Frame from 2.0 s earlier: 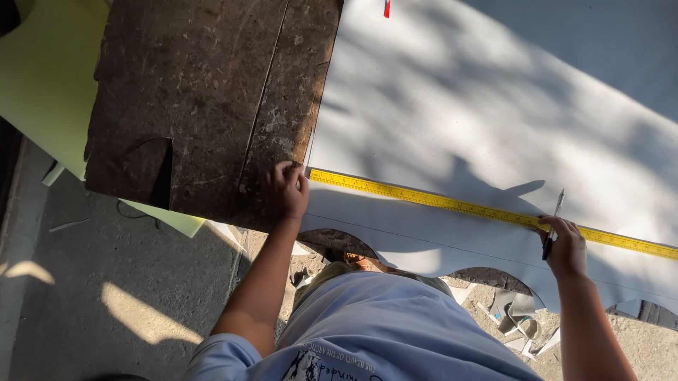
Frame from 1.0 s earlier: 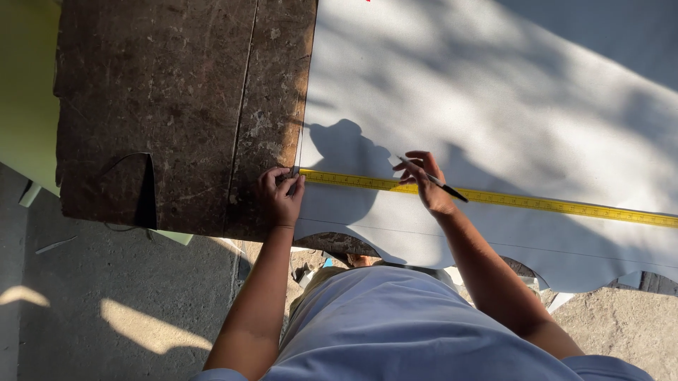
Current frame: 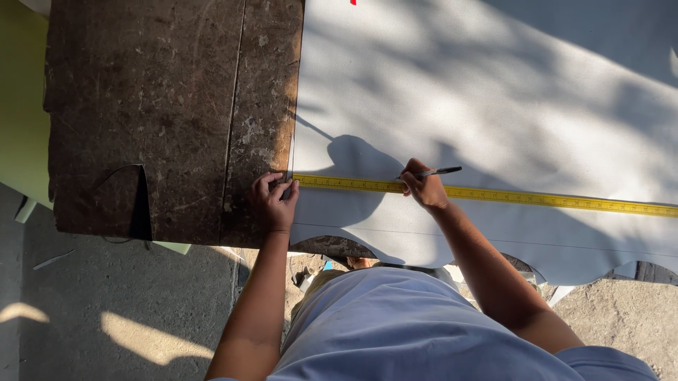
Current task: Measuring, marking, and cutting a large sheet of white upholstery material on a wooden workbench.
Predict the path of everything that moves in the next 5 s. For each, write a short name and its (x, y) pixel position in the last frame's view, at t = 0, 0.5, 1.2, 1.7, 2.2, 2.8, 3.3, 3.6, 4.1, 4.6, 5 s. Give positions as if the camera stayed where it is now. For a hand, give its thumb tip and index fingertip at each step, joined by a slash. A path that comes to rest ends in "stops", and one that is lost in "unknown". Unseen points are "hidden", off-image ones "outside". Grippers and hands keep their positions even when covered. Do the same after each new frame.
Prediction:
long yellow ruler: (506, 197) (515, 198) (512, 198) (512, 198) (513, 198) (526, 199) (530, 200) (529, 201) (522, 197) (512, 196) (508, 197)
black-capped ballpoint pen: (429, 174) (433, 176) (433, 177) (420, 171) (421, 173) (526, 186) (537, 189) (540, 192) (531, 192) stops
right hand: (403, 174)/(401, 179) (405, 173)/(402, 176) (405, 175)/(402, 176) (396, 173)/(393, 178) (398, 176)/(393, 178) (496, 178)/(495, 169) (504, 179)/(505, 171) (504, 183)/(503, 178) (494, 184)/(490, 180) (494, 179)/(492, 175) (496, 175)/(494, 171)

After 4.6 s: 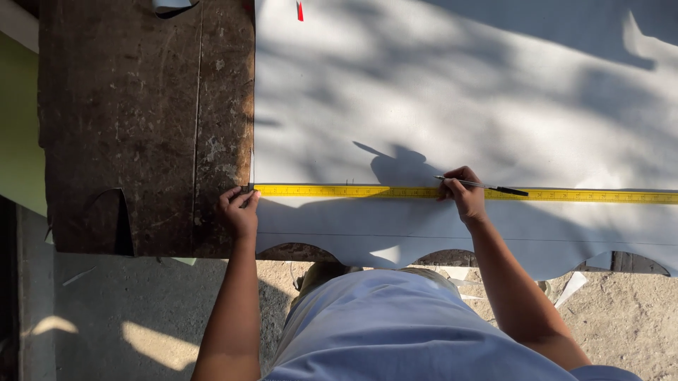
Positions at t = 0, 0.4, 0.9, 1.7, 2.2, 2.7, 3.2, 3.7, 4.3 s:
long yellow ruler: (464, 194) (458, 195) (470, 192) (467, 192) (474, 194) (473, 192) (470, 194) (457, 194) (458, 66)
black-capped ballpoint pen: (482, 185) (484, 186) (502, 194) (509, 190) (486, 189) (485, 183) (484, 180) (516, 209) (532, 87)
left hand: (259, 191)/(252, 190) (261, 195)/(254, 194) (260, 194)/(254, 192) (255, 194)/(250, 195) (254, 194)/(250, 194) (252, 195)/(249, 194) (254, 194)/(249, 194) (254, 193)/(251, 197) (257, 69)/(255, 73)
right hand: (444, 177)/(444, 174) (447, 174)/(447, 170) (468, 175)/(471, 171) (473, 173)/(473, 171) (450, 182)/(450, 179) (453, 179)/(450, 179) (451, 182)/(449, 186) (513, 208)/(514, 193) (530, 76)/(532, 76)

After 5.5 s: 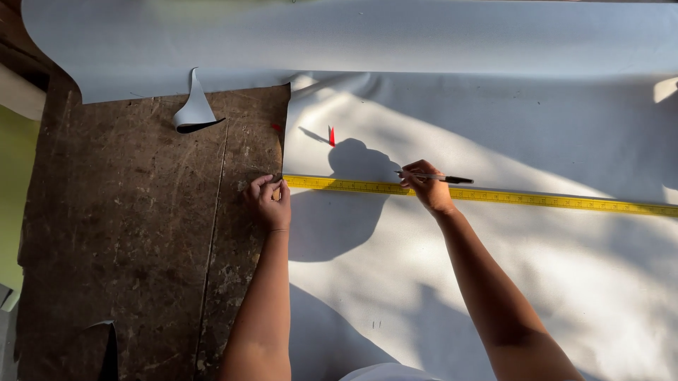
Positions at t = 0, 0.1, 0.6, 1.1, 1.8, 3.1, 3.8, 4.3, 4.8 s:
long yellow ruler: (517, 199) (517, 198) (518, 196) (521, 194) (523, 193) outside outside outside outside
black-capped ballpoint pen: (434, 177) (426, 176) (410, 170) (514, 175) (519, 173) outside outside (668, 324) (659, 317)
left hand: (283, 182)/(282, 185) (283, 182)/(281, 186) (280, 179)/(280, 183) (280, 179)/(280, 181) (282, 177)/(281, 179) (491, 358)/(504, 341) (503, 358)/(507, 329) (497, 353)/(507, 326) (494, 354)/(507, 326)
right hand: (403, 173)/(402, 171) (395, 182)/(397, 174) (386, 176)/(387, 175) (483, 180)/(482, 182) (490, 175)/(488, 178) outside outside (631, 320)/(624, 318) (630, 314)/(621, 314)

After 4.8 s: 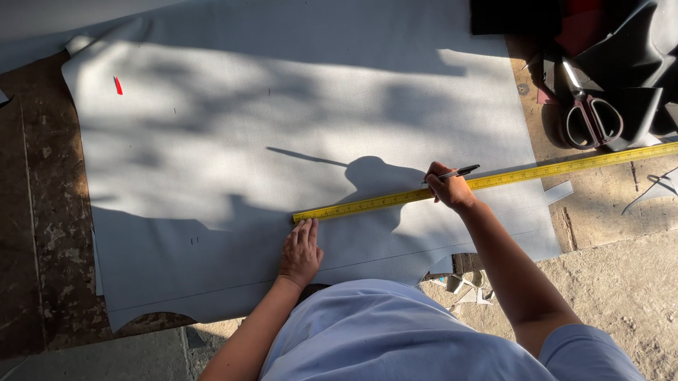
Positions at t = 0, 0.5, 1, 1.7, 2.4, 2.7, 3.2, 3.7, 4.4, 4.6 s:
long yellow ruler: (504, 178) (493, 180) (487, 56) (464, 43) (488, 28) (487, 31) (480, 51) (416, 99) (397, 212) (388, 216)
black-capped ballpoint pen: (451, 175) (515, 195) (507, 78) (487, 67) (442, 44) (426, 38) (473, 41) (463, 112) (396, 250) (383, 249)
large white upholstery sheet: (288, 112) (288, 112) (288, 112) (288, 112) (288, 112) (288, 112) (288, 112) (287, 108) (297, 155) (300, 155)
left hand: (315, 246)/(317, 218) (319, 235)/(316, 212) (319, 126)/(304, 103) (315, 112)/(300, 86) (318, 110)/(306, 84) (318, 110)/(306, 85) (318, 141)/(303, 112) (319, 279)/(318, 251) (328, 303)/(331, 288) (334, 309)/(333, 295)
right hand: (429, 180)/(425, 182) (502, 187)/(497, 163) (499, 57)/(484, 50) (481, 55)/(465, 45) (415, 46)/(414, 41) (406, 49)/(402, 49) (468, 40)/(464, 25) (448, 116)/(461, 95) (392, 247)/(410, 232) (384, 247)/(398, 232)

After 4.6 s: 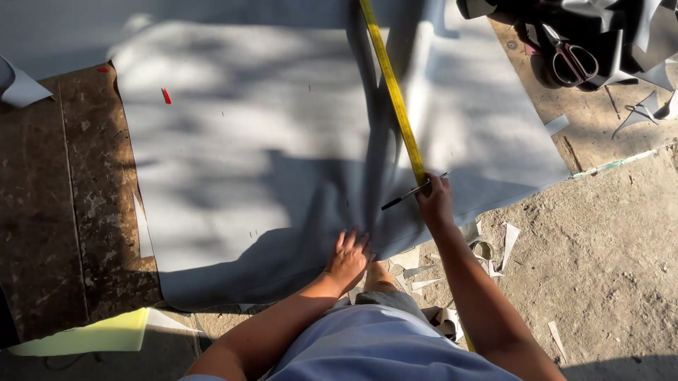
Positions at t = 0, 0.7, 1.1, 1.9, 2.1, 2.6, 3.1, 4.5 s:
long yellow ruler: (415, 159) (411, 156) (414, 153) (409, 145) (409, 138) (412, 132) (408, 129) (441, 115)
black-capped ballpoint pen: (414, 190) (482, 252) (485, 270) (461, 53) outside outside (479, 251) outside
left hand: (374, 255)/(371, 242) (414, 149)/(406, 118) (413, 151)/(402, 110) (415, 154)/(401, 109) (417, 152)/(402, 113) (420, 148)/(406, 109) (420, 149)/(408, 109) (447, 125)/(432, 95)
right hand: (415, 188)/(426, 172) (459, 237)/(461, 245) (446, 256)/(454, 253) (436, 47)/(438, 45) outside/(381, 6) outside (460, 244)/(471, 250) outside

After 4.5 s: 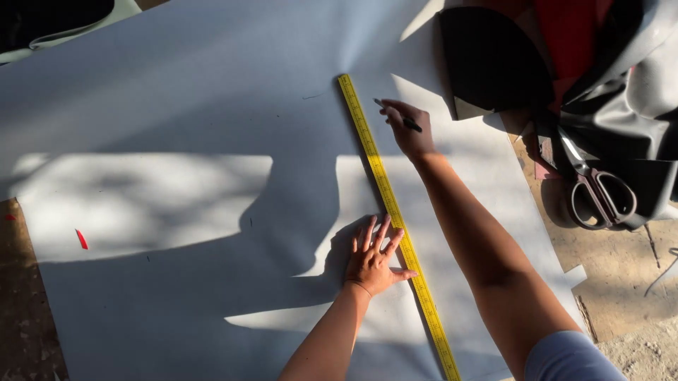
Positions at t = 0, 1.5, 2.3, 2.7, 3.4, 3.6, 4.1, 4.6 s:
long yellow ruler: (411, 262) (282, 342) (276, 330) (276, 317) (281, 338) outside outside outside
black-capped ballpoint pen: (398, 115) outside (320, 311) (241, 150) outside outside outside outside
left hand: (417, 277)/(402, 231) (279, 320)/(265, 272) (277, 321)/(263, 280) (277, 317)/(265, 272) (275, 320)/(266, 277) (221, 346)/(216, 311) (165, 362)/(157, 309) (175, 356)/(156, 307)
right hand: (389, 109)/(381, 101) outside (311, 302)/(307, 288) (233, 147)/(231, 141) outside outside outside outside

